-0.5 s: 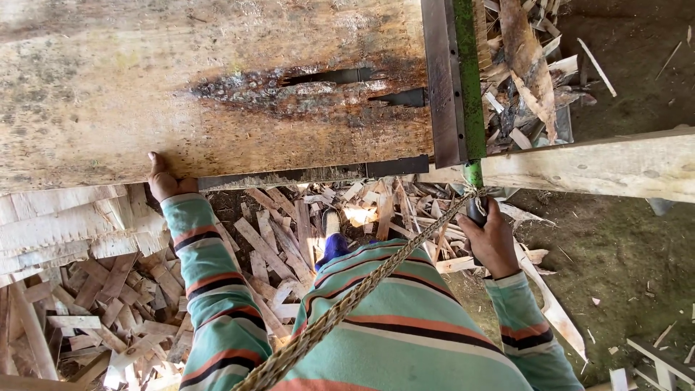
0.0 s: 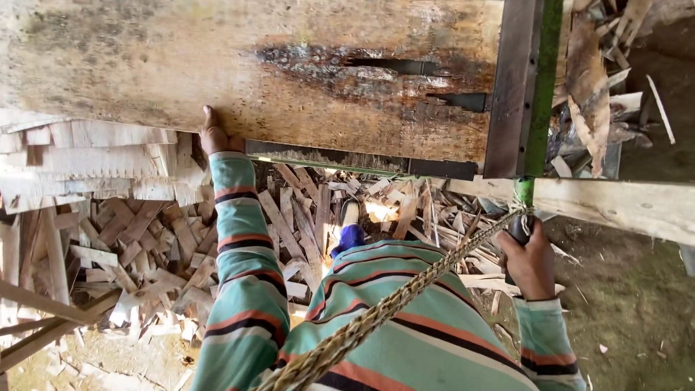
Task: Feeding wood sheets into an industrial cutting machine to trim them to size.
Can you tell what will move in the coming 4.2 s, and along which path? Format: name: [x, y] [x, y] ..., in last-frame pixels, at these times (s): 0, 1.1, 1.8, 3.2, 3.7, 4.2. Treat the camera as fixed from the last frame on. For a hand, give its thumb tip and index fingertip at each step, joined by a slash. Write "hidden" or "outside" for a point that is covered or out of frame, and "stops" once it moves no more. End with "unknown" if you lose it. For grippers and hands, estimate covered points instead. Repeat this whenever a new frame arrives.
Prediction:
wood veneer sheet with dark knot: [255, 67] [265, 44] [265, 44] [239, 63] [206, 63] [200, 99]
green cutter blade lever with black handle: [526, 87] [520, 85] [518, 79] [537, 28] [541, 32] [541, 32]
left hand: [202, 108]/[215, 106] [236, 136]/[236, 145] [564, 287]/[558, 251] [309, 130]/[306, 138] [251, 161]/[254, 156] [265, 179]/[274, 178]
right hand: [501, 232]/[516, 224] [498, 230]/[517, 220] [502, 241]/[514, 225] [559, 218]/[522, 210] unknown

